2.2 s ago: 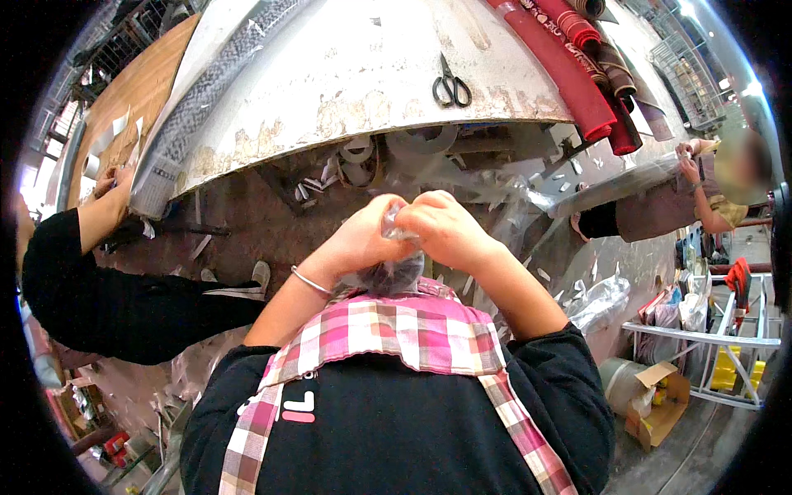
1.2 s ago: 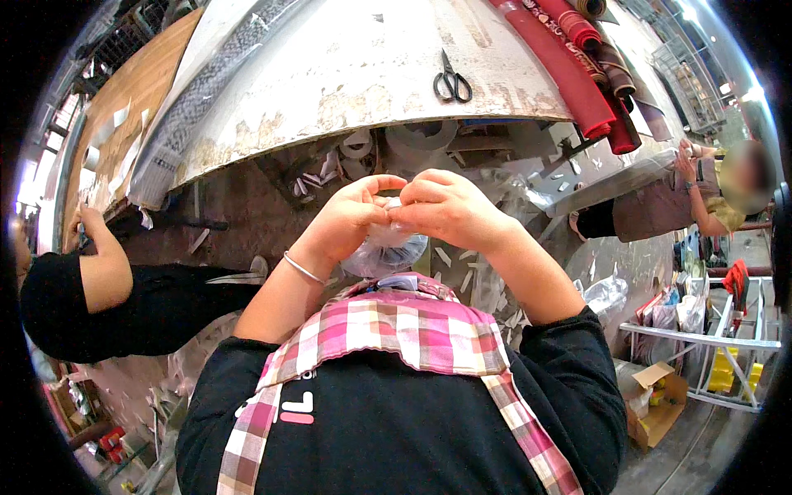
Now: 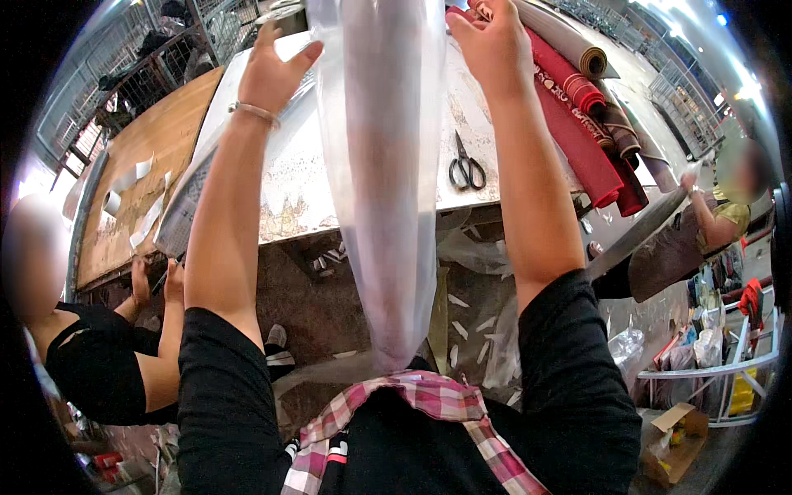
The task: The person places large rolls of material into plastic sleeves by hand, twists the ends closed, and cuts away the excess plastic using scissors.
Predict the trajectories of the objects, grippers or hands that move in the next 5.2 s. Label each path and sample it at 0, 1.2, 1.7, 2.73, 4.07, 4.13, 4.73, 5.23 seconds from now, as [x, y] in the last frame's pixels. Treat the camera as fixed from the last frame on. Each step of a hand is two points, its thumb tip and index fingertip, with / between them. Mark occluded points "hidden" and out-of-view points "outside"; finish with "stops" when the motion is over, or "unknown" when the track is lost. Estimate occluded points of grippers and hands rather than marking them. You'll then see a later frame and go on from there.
grey rolled mat in clear plastic sleeve: [384, 148] [371, 127] [367, 140] [366, 148] [379, 160] [373, 161] [359, 178] [374, 169]
black scissors: [464, 165] [466, 166] [439, 234] [465, 184] [459, 166] stops
long clear plastic sleeve: hidden hidden hidden [338, 284] [409, 306] [405, 308] [365, 342] hidden
left hand: [327, 57]/[289, 34] [405, 304]/[402, 304] [400, 312]/[395, 312] [361, 288]/[359, 285] [411, 287]/[410, 293] [408, 288]/[407, 294] [369, 314]/[378, 313] [386, 313]/[382, 306]
right hand: [439, 115]/[456, 78] [467, 188]/[477, 170] [446, 261]/[443, 237] [464, 195]/[469, 186] [425, 297]/[419, 296] [425, 294]/[418, 293] [376, 318]/[373, 319] [392, 323]/[395, 318]

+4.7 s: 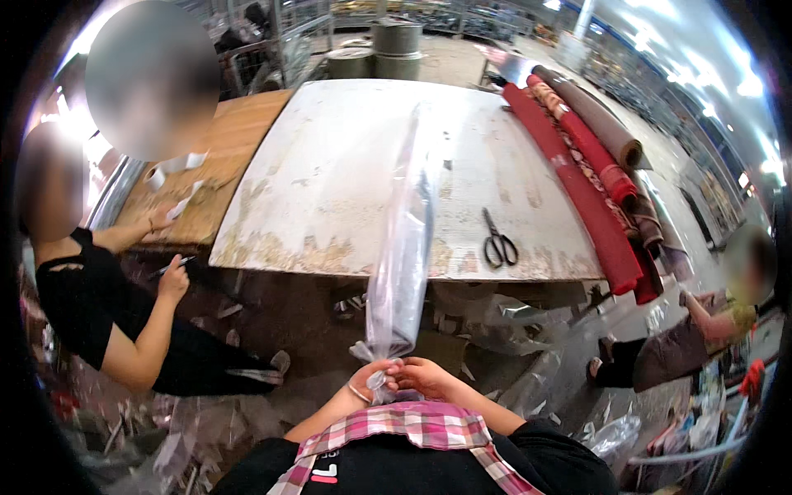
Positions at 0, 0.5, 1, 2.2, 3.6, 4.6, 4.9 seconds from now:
grey rolled mat in clear plastic sleeve: [406, 235] [424, 229] [428, 228] [433, 241] [266, 194] stops
red rolled mat with white patterned middle: [575, 179] [575, 179] [575, 179] [575, 179] [573, 190] [422, 206] [422, 206]
long clear plastic sleeve: [380, 389] hidden hidden hidden [380, 300] [376, 334] [435, 340]
left hand: [390, 364]/[399, 365] [404, 367]/[402, 359] [410, 365]/[406, 366] [412, 372]/[417, 379] [400, 297]/[402, 303] [396, 323]/[397, 326] [436, 354]/[443, 326]
right hand: [396, 369]/[391, 369] [410, 376]/[412, 372] [416, 375]/[416, 374] [423, 381]/[430, 378] [628, 286]/[623, 292] [423, 374]/[428, 373] [439, 355]/[437, 353]

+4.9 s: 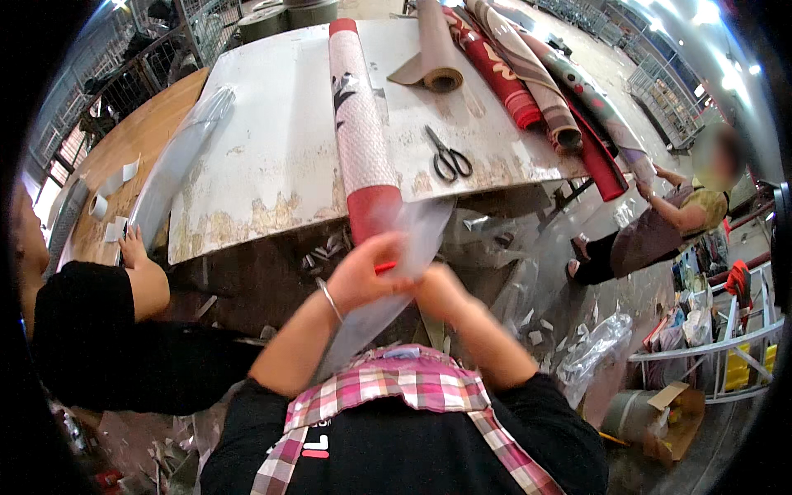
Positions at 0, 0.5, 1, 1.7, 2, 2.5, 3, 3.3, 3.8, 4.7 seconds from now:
long clear plastic sleeve: [402, 266] [555, 267] [490, 304] [503, 298] [502, 299] [483, 295] [459, 329] [465, 334] [453, 304] [401, 293]
left hand: [406, 280]/[406, 250] [492, 265]/[491, 231] [478, 314]/[477, 312] [482, 288]/[479, 282] [488, 320]/[486, 287] [464, 311]/[458, 304] [442, 304]/[439, 290] [463, 317]/[453, 319] [446, 304]/[442, 314] [352, 304]/[348, 297]
right hand: [411, 282]/[409, 280] [584, 243]/[584, 240] [496, 310]/[493, 302] [537, 288]/[531, 282] [521, 288]/[522, 295] [501, 322]/[501, 296] [478, 329]/[477, 331] [451, 330]/[453, 324] [470, 311]/[474, 278] [421, 273]/[418, 271]

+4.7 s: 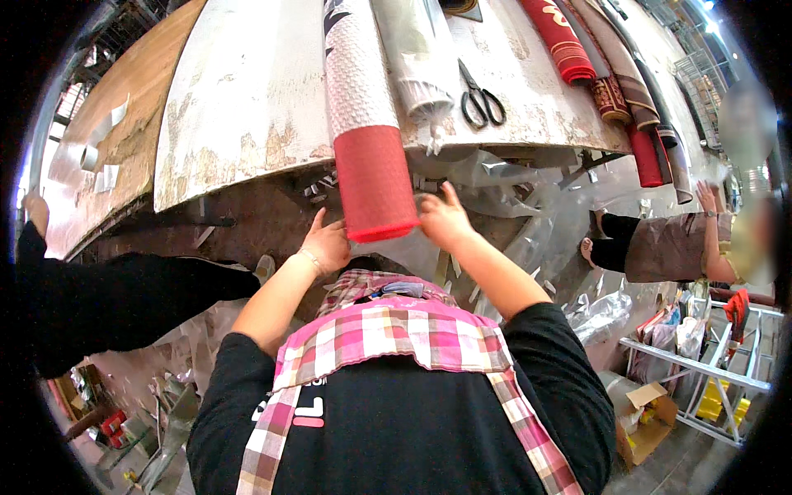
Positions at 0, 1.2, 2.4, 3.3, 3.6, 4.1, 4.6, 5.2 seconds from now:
red rolled mat with white patterned middle: [359, 87] [388, 88] [407, 263] [366, 365] [361, 183] [461, 302] [442, 319] [583, 271]
long clear plastic sleeve: [402, 251] [492, 356] [569, 186] [477, 305] [437, 338] [511, 490] [433, 457] [570, 355]
left hand: [346, 260]/[343, 250] [404, 248]/[412, 255] [507, 210]/[520, 164] [379, 255]/[371, 202] [325, 233]/[304, 172] outside outside [580, 398]/[605, 337]
right hand: [427, 232]/[424, 228] [489, 300]/[476, 297] [557, 242]/[574, 246] [495, 351]/[480, 366] [535, 302]/[514, 328] [725, 376]/[678, 382] [498, 407]/[510, 363] [720, 353]/[721, 346]

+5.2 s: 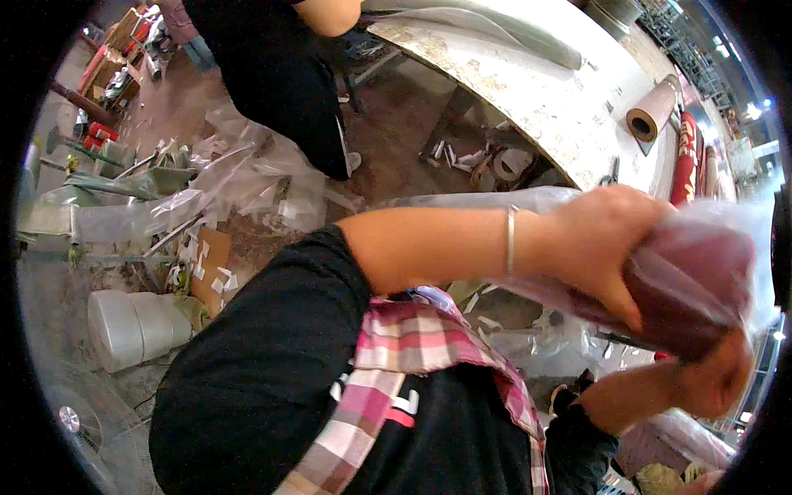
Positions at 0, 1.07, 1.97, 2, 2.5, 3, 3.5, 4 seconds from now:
red rolled mat with white patterned middle: [631, 278] [553, 200] [603, 253] [599, 256] [710, 322] [688, 355] [629, 382] [546, 330]
long clear plastic sleeve: [631, 266] [583, 191] [613, 237] [608, 243] [746, 298] [718, 342] [671, 383] [606, 323]
left hand: [620, 322]/[670, 224] [585, 277]/[599, 138] [608, 229]/[604, 209] [611, 230]/[605, 217] [772, 248]/[774, 230] unknown
right hand: [732, 333]/[732, 335] [715, 260]/[721, 241] [664, 296]/[704, 258] [635, 295]/[676, 255] unknown

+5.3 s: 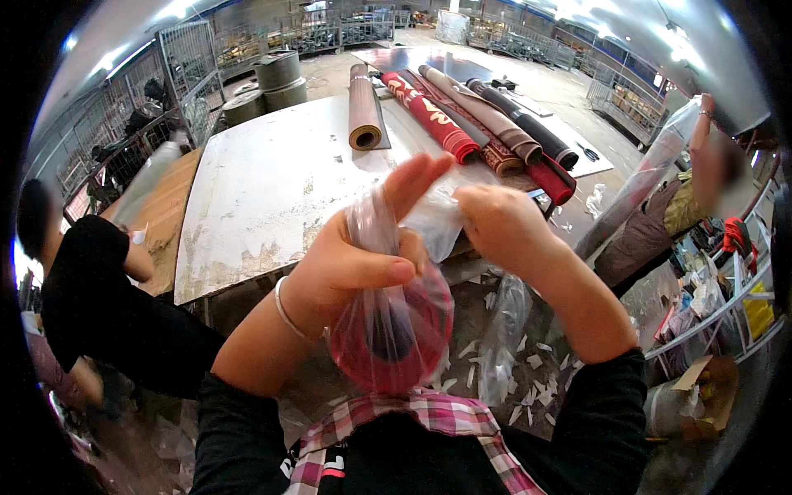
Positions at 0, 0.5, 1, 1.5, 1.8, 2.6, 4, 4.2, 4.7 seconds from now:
red rolled mat with white patterned middle: [391, 334] [416, 322] [417, 358] [427, 321] [418, 318] [409, 315] [398, 266] [330, 161] [298, 216]
long clear plastic sleeve: [390, 291] [417, 289] [421, 312] [414, 290] [413, 293] [408, 288] [399, 242] [337, 180] [309, 229]
left hand: [423, 279]/[444, 186] [448, 272]/[450, 248] [432, 283]/[423, 261] [408, 223]/[421, 212] [422, 225]/[414, 201] [401, 237]/[401, 187] [355, 324]/[363, 308] [289, 130]/[275, 113] [323, 328]/[322, 316]
right hand: [471, 211]/[470, 209] [464, 249]/[433, 180] [433, 278]/[429, 240] [441, 234]/[436, 218] [447, 237]/[433, 216] [449, 240]/[431, 199] [391, 351]/[378, 330] [343, 103]/[359, 85] [340, 312]/[350, 307]

